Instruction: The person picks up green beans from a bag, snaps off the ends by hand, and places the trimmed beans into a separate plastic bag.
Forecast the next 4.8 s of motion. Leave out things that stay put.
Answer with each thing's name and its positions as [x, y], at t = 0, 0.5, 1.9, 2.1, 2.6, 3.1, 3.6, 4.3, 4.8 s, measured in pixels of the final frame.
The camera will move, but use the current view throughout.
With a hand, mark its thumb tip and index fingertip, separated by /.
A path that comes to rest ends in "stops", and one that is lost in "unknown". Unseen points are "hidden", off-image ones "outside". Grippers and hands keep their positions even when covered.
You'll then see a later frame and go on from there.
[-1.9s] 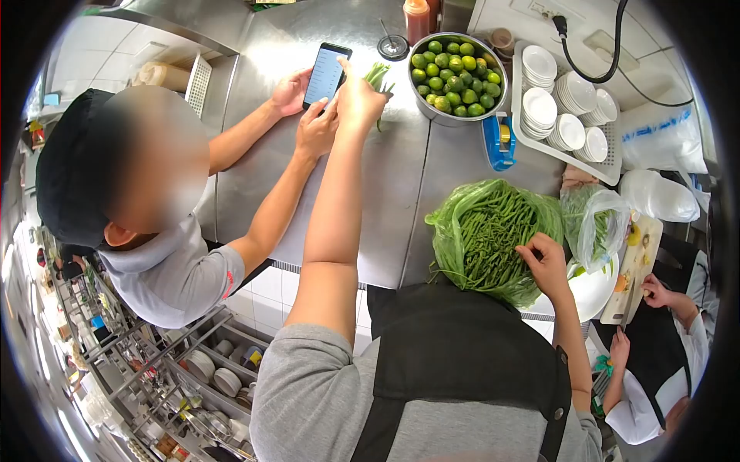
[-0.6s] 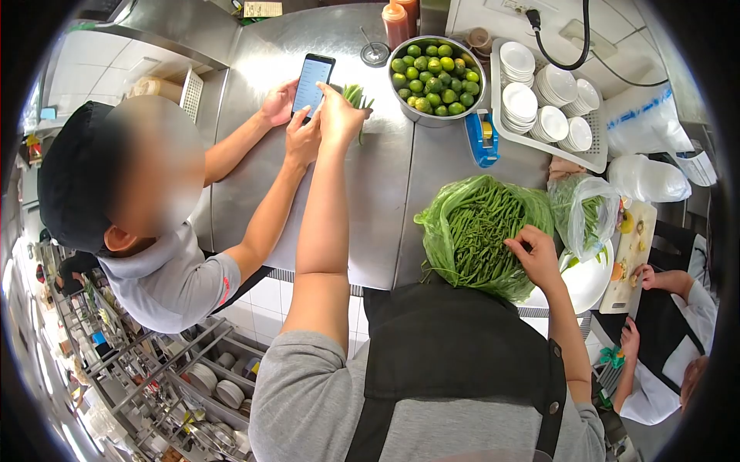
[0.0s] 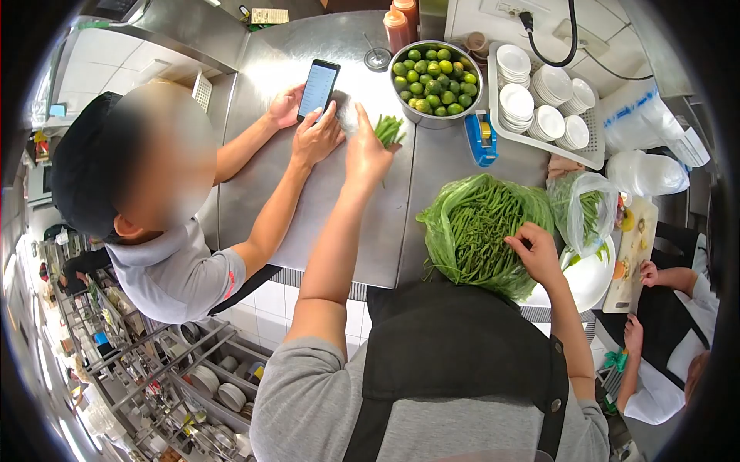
bunch of green beans: [387, 132] [475, 223] [464, 221] [459, 222] [440, 208] [479, 236] [465, 238] [465, 236] [448, 235]
left hand: [398, 147]/[350, 101] [497, 240]/[489, 223] [495, 225]/[483, 220] [493, 225]/[482, 221] [476, 206]/[466, 202] [512, 245]/[507, 230] [504, 245]/[496, 233] [502, 245]/[494, 231] [466, 223]/[467, 212]
right hand: [510, 241]/[520, 244] [499, 245]/[497, 234] [510, 251]/[504, 252] [508, 256]/[501, 255] [532, 259]/[528, 251] [500, 269]/[500, 261] [509, 264]/[503, 260] [501, 301]/[500, 302] [493, 289]/[496, 285]

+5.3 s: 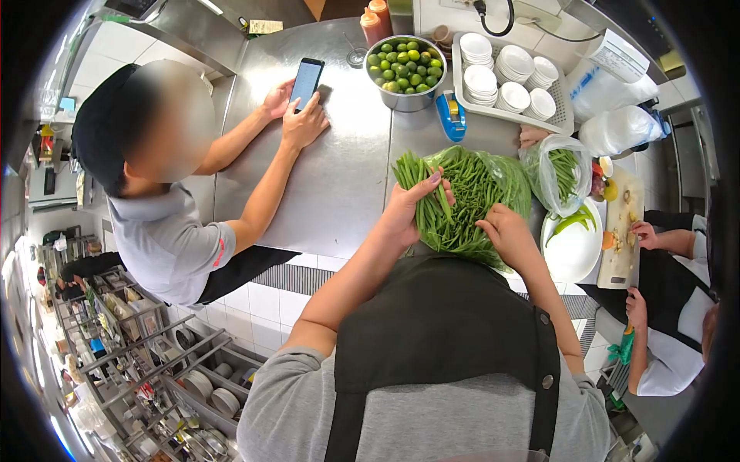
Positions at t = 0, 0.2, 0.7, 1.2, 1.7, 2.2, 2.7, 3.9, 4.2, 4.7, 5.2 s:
bunch of green beans: [421, 186] [425, 188] [446, 222] [457, 233] [452, 230] [448, 223] [463, 204] [443, 184] [466, 183] [486, 193] [445, 173]
left hand: [435, 174]/[439, 169] [438, 178]/[442, 175] [471, 224]/[467, 219] [482, 249]/[475, 241] [481, 247]/[474, 238] [475, 235]/[472, 228] [483, 217]/[477, 210] [454, 193]/[447, 189] [469, 192]/[463, 181] [492, 203]/[482, 192] [470, 166]/[464, 166]
right hand: [480, 228]/[490, 229] [486, 228]/[485, 219] [498, 217]/[494, 203] [501, 217]/[497, 209] [503, 221]/[501, 211] [502, 216]/[500, 211] [497, 212]/[496, 205] [495, 196]/[498, 193] [498, 199]/[500, 194] [510, 188]/[511, 185] [482, 217]/[476, 210]

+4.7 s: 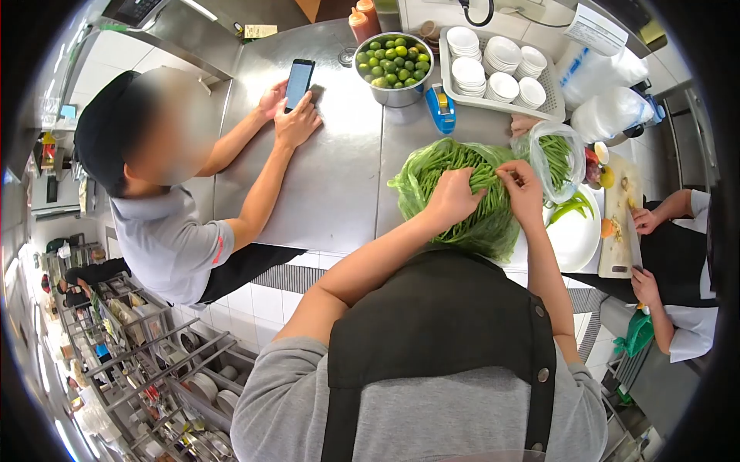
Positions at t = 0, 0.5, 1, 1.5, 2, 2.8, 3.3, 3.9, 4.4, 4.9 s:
bunch of green beans: [476, 181] [432, 161] [429, 159] [415, 174] [439, 212] [455, 196] [413, 174] [424, 182] [428, 193] [456, 185]
left hand: [483, 191]/[473, 180] [456, 153]/[451, 154] [455, 155]/[452, 154] [432, 167]/[433, 168] [462, 217]/[456, 215] [479, 208]/[475, 201] [434, 165]/[432, 163] [450, 182]/[445, 177] [449, 194]/[445, 192] [484, 196]/[478, 188]
right hand: [501, 176]/[501, 172] [472, 203]/[466, 198] [470, 199]/[470, 201] [468, 232]/[473, 227] [486, 173]/[489, 168] [492, 188]/[496, 189] [469, 211]/[469, 210] [492, 174]/[496, 179] [477, 206]/[476, 202] [490, 184]/[491, 181]

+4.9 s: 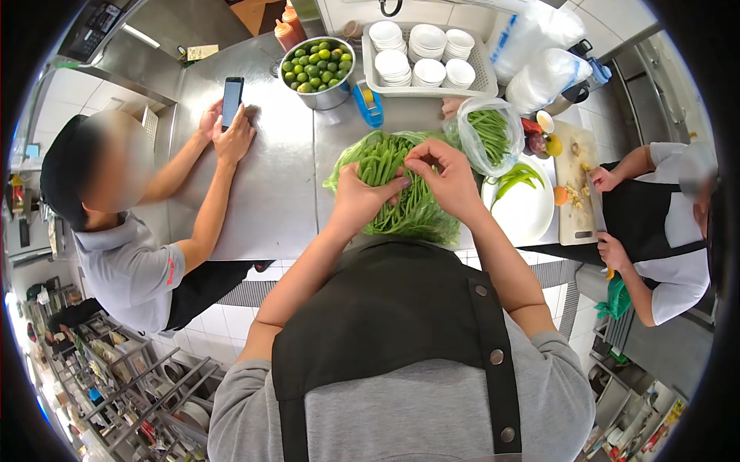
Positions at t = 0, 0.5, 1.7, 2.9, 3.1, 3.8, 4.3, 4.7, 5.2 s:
bunch of green beans: [376, 173] [364, 182] [316, 170] [374, 173] [347, 157] [327, 140] [367, 188] [410, 201] [525, 130]
left hand: [406, 180]/[400, 172] [385, 191]/[378, 184] [323, 151]/[329, 145] [391, 180]/[386, 176] [376, 159]/[374, 159] [359, 132]/[356, 132] [383, 183]/[386, 174] [418, 233]/[419, 207] [457, 181]/[460, 177]
right hand: [410, 166]/[411, 163] [403, 165]/[409, 164] [390, 183]/[405, 182] [431, 150]/[427, 151] [417, 161]/[416, 164] [395, 162]/[398, 168] [409, 162]/[394, 156] [398, 206]/[379, 193] [520, 115]/[520, 114]

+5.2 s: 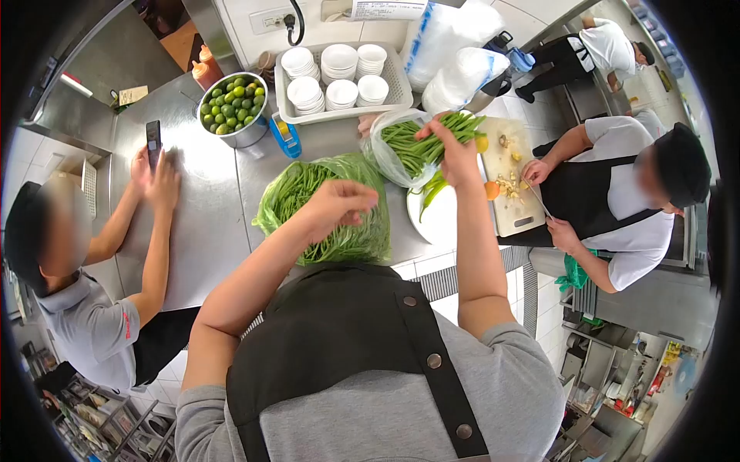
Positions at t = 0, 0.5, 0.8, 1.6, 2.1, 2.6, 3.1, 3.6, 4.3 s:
bunch of green beans: [437, 139] [397, 140] [387, 131] [391, 128] hidden hidden hidden hidden hidden
left hand: [373, 203]/[377, 197] [377, 142]/[383, 118] [372, 131]/[383, 105] [373, 130]/[379, 102] [367, 131]/[374, 104] [364, 140]/[378, 110] [374, 136]/[369, 110] [370, 113]/[361, 116] [377, 119]/[364, 110]
right hand: [430, 124]/[431, 123] [409, 141]/[407, 123] [398, 135]/[399, 122] [385, 138]/[390, 116] [374, 131]/[373, 127] [413, 134]/[413, 121] [424, 152]/[442, 142] [439, 127]/[442, 123] [427, 141]/[429, 136]

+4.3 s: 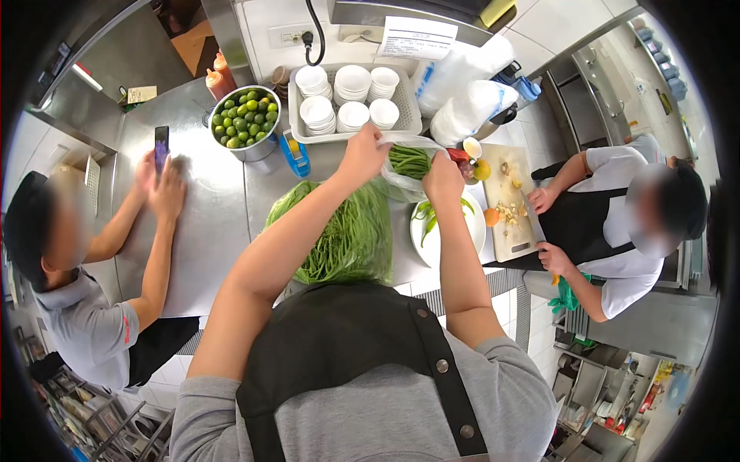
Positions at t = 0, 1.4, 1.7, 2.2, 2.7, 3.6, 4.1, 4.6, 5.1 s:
left hand: [388, 146]/[375, 135] [401, 146]/[386, 121] [385, 164]/[364, 108] unknown
right hand: [434, 169]/[436, 164] [452, 160]/[457, 156] [461, 159]/[473, 144] [347, 217]/[339, 206] [338, 274]/[330, 268] [326, 293]/[321, 257] [359, 240]/[352, 221] [361, 258]/[361, 218] [320, 238]/[314, 213]

